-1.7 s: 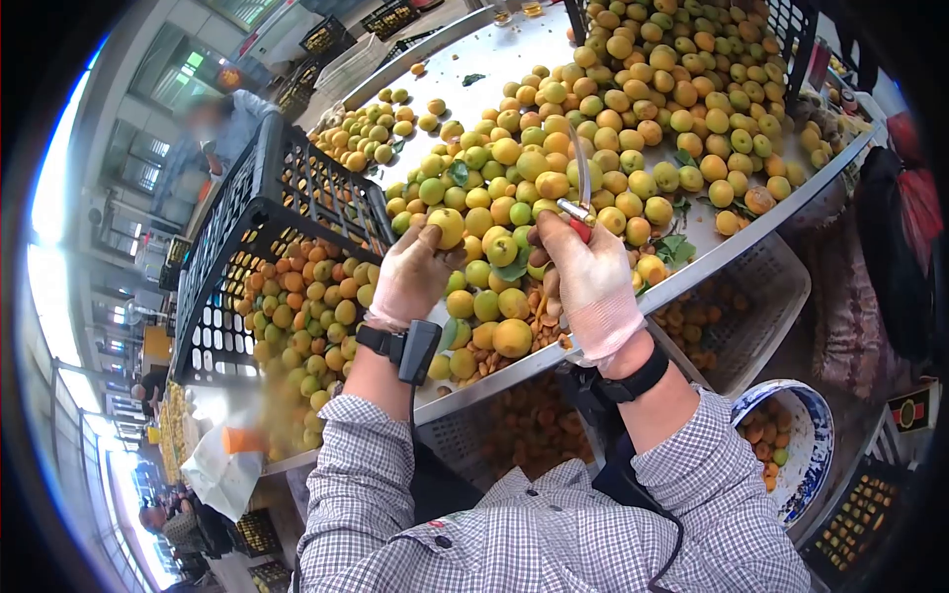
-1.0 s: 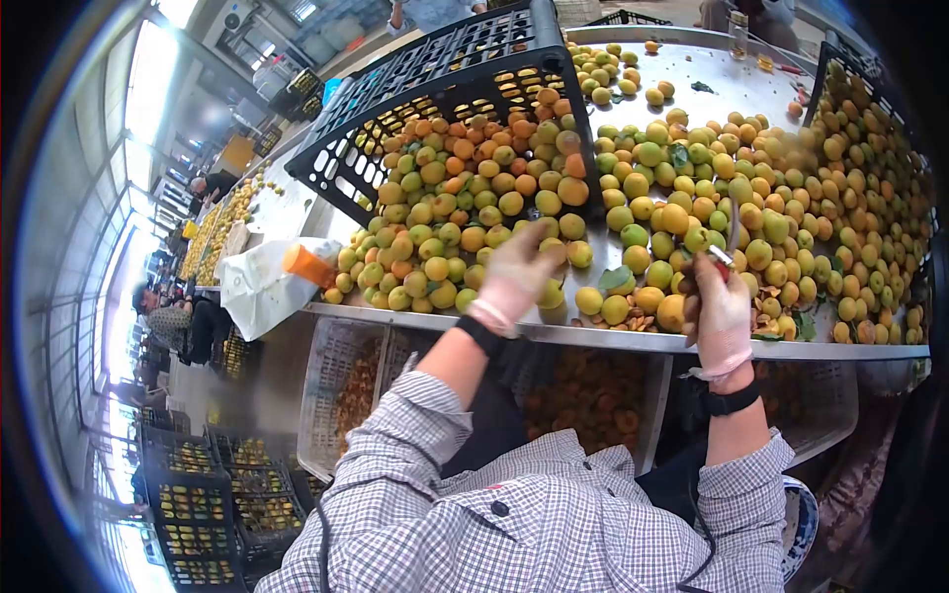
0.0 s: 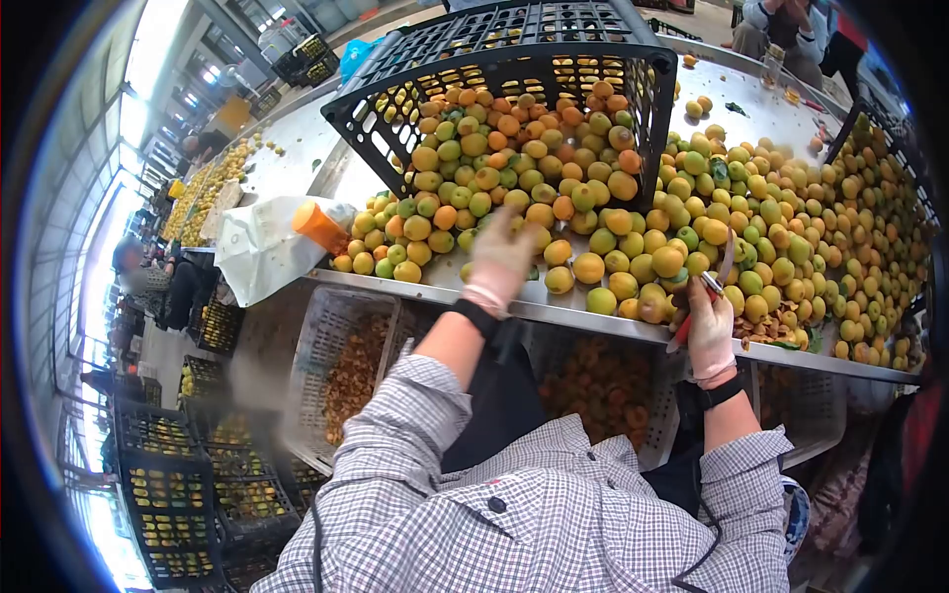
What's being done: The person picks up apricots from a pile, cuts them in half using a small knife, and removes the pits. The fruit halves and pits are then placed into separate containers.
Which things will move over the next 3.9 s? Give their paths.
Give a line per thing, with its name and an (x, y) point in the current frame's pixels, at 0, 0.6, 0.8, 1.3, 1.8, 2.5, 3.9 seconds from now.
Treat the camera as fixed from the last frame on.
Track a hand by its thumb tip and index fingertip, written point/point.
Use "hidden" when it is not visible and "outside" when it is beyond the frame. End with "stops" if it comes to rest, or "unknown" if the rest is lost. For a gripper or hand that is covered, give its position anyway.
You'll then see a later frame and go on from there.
small curved knife with red handle: (709, 285) (700, 284) (701, 282) (726, 281) (731, 280) (733, 294) (767, 295)
left hand: (536, 226)/(517, 205) (474, 236)/(464, 232) (468, 220)/(469, 222) (570, 240)/(570, 206) (582, 253)/(574, 234) (826, 356)/(820, 300) (707, 284)/(729, 296)
right hand: (693, 278)/(679, 292) (689, 277)/(670, 295) (685, 275)/(672, 290) (708, 272)/(691, 284) (713, 273)/(699, 284) (723, 287)/(713, 279) (760, 290)/(736, 302)

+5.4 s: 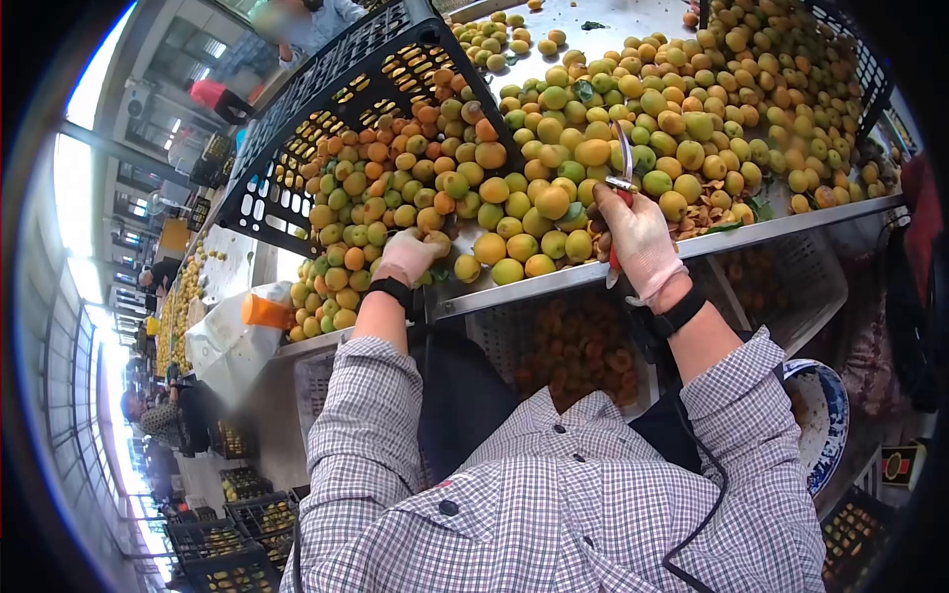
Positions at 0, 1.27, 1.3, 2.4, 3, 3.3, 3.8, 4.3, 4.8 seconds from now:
small curved knife with red handle: (621, 185) (623, 191) (625, 193) (716, 257) (756, 259) (742, 253) (706, 215) (724, 232) (723, 231)
left hand: (443, 242)/(426, 242) (577, 206)/(580, 166) (610, 205)/(613, 161) (699, 250)/(641, 163) (398, 266)/(378, 251) (405, 268)/(388, 268) (420, 268)/(413, 274) stops
right hand: (599, 186)/(594, 213) (601, 190)/(595, 205) (602, 190)/(595, 203) (710, 237)/(684, 252) (790, 228)/(757, 224) (747, 224)/(727, 235) (724, 185)/(692, 184) (747, 206)/(713, 207) (740, 201)/(711, 207)

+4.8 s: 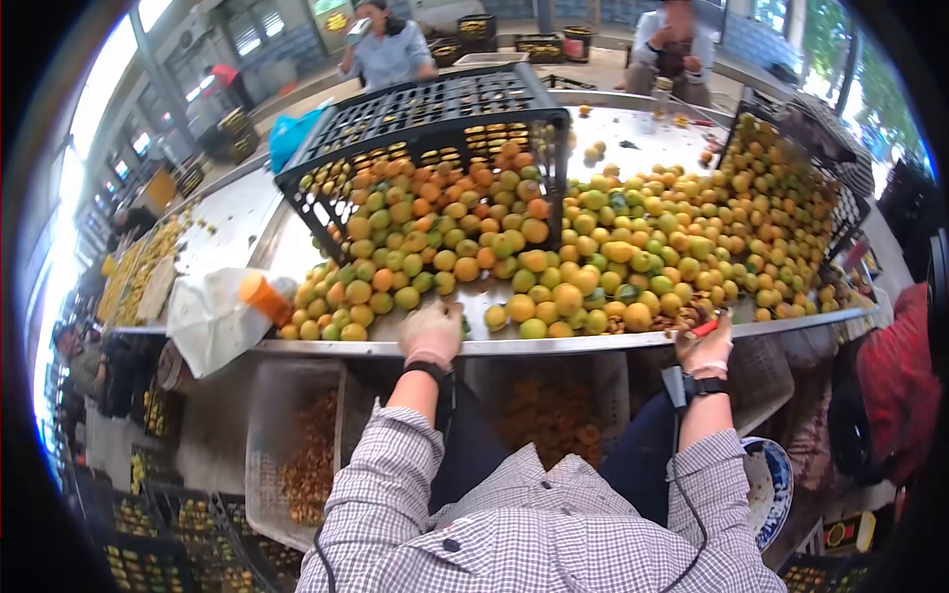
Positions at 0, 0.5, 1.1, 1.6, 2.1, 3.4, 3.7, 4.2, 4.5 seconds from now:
small curved knife with red handle: (707, 326) (706, 325) (704, 325) (703, 325) (684, 318) (692, 321) (675, 310) (663, 307) (664, 305)
left hand: (456, 303)/(446, 313) (455, 305)/(446, 316) (453, 305)/(445, 313) (455, 301)/(441, 303) (458, 300)/(439, 306) (455, 303)/(440, 306) (455, 302)/(442, 306) (457, 284)/(450, 276) (475, 270)/(467, 251)
right hand: (723, 305)/(701, 307) (719, 304)/(697, 306) (719, 302)/(695, 301) (715, 301)/(692, 303) (695, 294)/(672, 297) (706, 294)/(680, 302) (687, 282)/(660, 293) (676, 280)/(648, 294) (675, 278)/(647, 294)

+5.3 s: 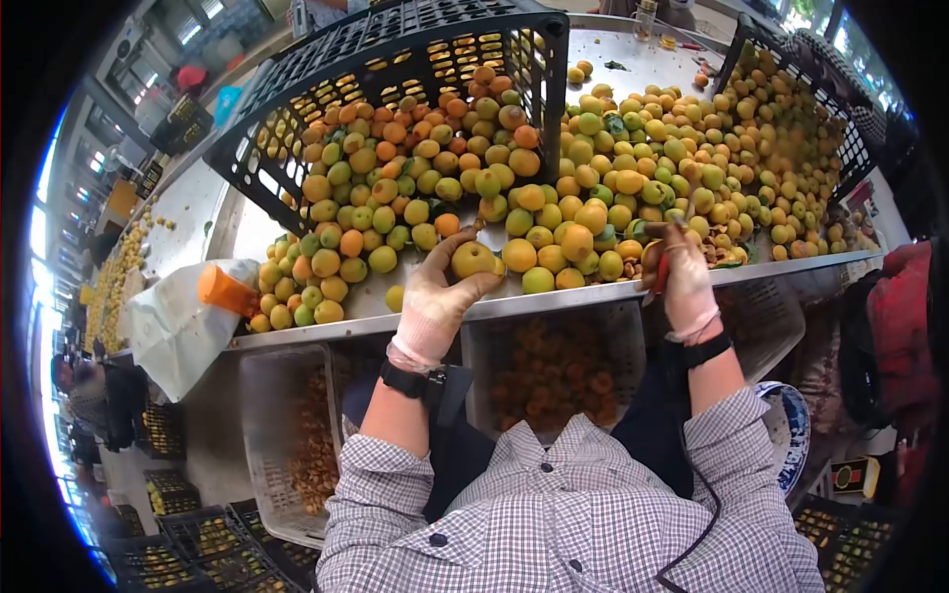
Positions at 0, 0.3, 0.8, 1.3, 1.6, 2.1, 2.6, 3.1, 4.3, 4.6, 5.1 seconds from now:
small curved knife with red handle: (666, 255) (523, 268) (487, 264) (491, 261) (489, 268) (459, 266) (459, 263) (464, 267) (464, 268) (462, 269) (470, 273)
golden yellow apricot: (473, 261) (473, 270) (451, 270) (455, 270) (449, 274) (426, 277) (435, 267) (427, 253) (416, 252) (417, 254) (422, 255)
left hand: (495, 272)/(476, 237) (482, 280)/(474, 247) (444, 273)/(463, 252) (447, 268)/(466, 252) (442, 272)/(460, 258) (421, 271)/(434, 254) (422, 270)/(446, 243) (420, 259)/(438, 250) (395, 255)/(429, 238) (401, 254)/(429, 245) (421, 263)/(426, 234)
right hand: (672, 227)/(649, 229) (519, 288)/(519, 291) (477, 282)/(492, 279) (481, 279)/(495, 275) (483, 289)/(495, 279) (460, 292)/(466, 282) (459, 301)/(453, 303) (466, 295)/(472, 284) (464, 286)/(470, 276) (465, 289)/(472, 280) (478, 297)/(482, 284)

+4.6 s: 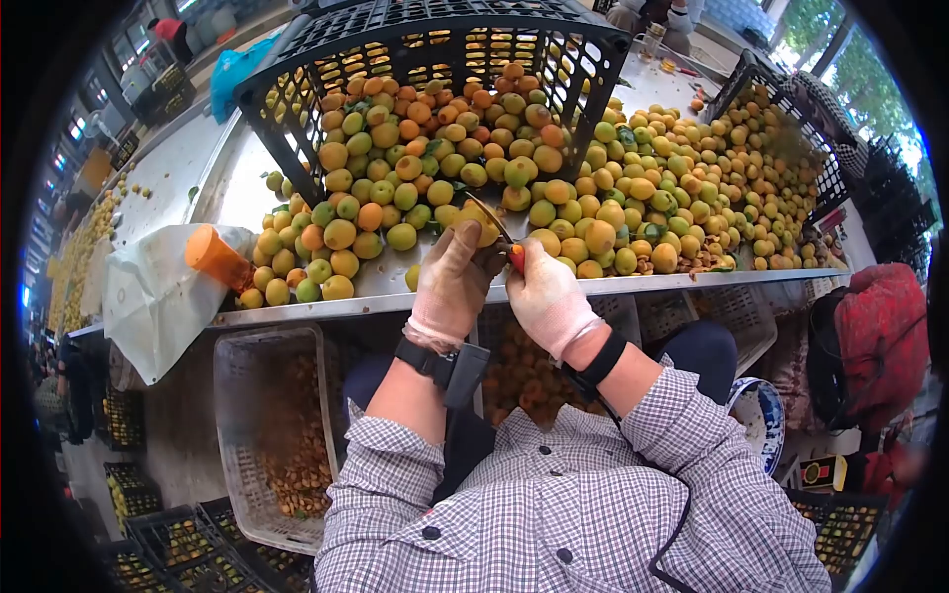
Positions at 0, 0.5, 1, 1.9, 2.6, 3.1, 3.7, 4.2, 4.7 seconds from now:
small curved knife with red handle: (510, 248) (516, 252) (520, 254) (518, 252) (520, 256) (516, 248) (510, 214) (540, 198) (579, 188)
golden yellow apricot: (477, 225) (483, 227) (488, 230) (488, 232) (484, 232) (474, 229) (488, 244) (499, 256) (487, 257)
left hand: (465, 223)/(486, 219) (490, 232)/(482, 208) (500, 237)/(471, 200) (502, 236)/(478, 207) (499, 235)/(466, 211) (495, 237)/(450, 204) (482, 230)/(496, 227) (477, 233)/(494, 232) (454, 217)/(500, 232)
right hand: (514, 267)/(519, 259) (523, 277)/(526, 264) (526, 276)/(529, 260) (525, 271)/(529, 261) (527, 276)/(529, 263) (529, 266)/(533, 260) (497, 225)/(501, 224) (521, 213)/(519, 227) (554, 200)/(536, 207)

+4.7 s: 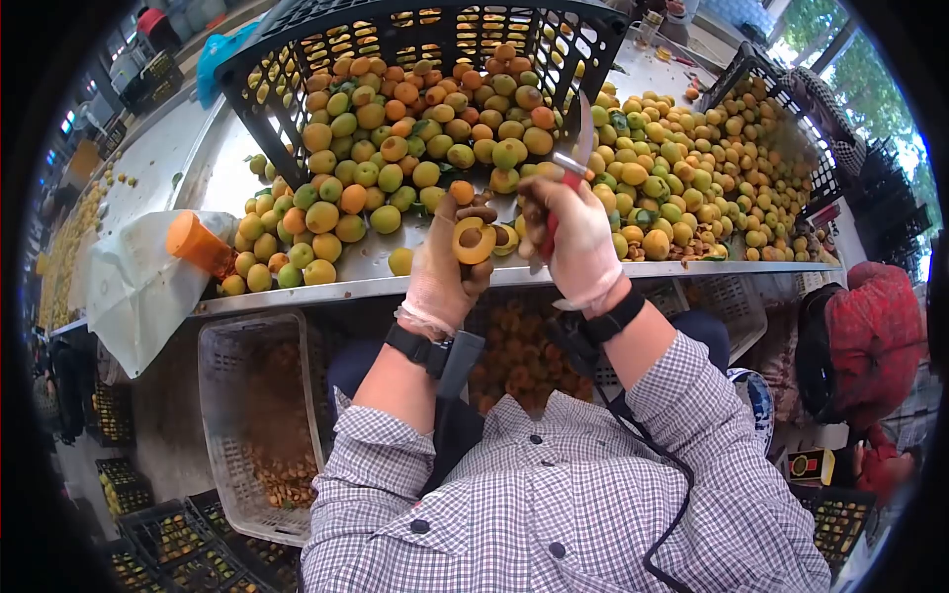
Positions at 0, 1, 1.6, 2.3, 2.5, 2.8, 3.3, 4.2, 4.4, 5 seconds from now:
small curved knife with red handle: (571, 169) (552, 153) (494, 166) (457, 242) (487, 211) (475, 218) (528, 184) (527, 207) stops
golden yellow apricot: (473, 240) (469, 251) (466, 268) (449, 231) (461, 240) (463, 242) (493, 273) hidden hidden hidden
orange apricot: hidden hidden hidden hidden hidden hidden hidden hidden (366, 208) (448, 209)
left hand: (439, 197)/(487, 214) (434, 203)/(468, 223) (450, 214)/(480, 216) (420, 201)/(461, 200) (427, 208)/(464, 216) (438, 199)/(463, 204) (476, 239)/(496, 240) (359, 203)/(363, 187) (360, 217)/(361, 195) (432, 205)/(451, 186)
right hand: (544, 181)/(525, 189) (519, 145)/(519, 175) (455, 167)/(461, 206) (459, 250)/(462, 229) (477, 231)/(486, 217) (465, 237)/(474, 219) (504, 198)/(508, 199) (514, 221)/(514, 231) stops

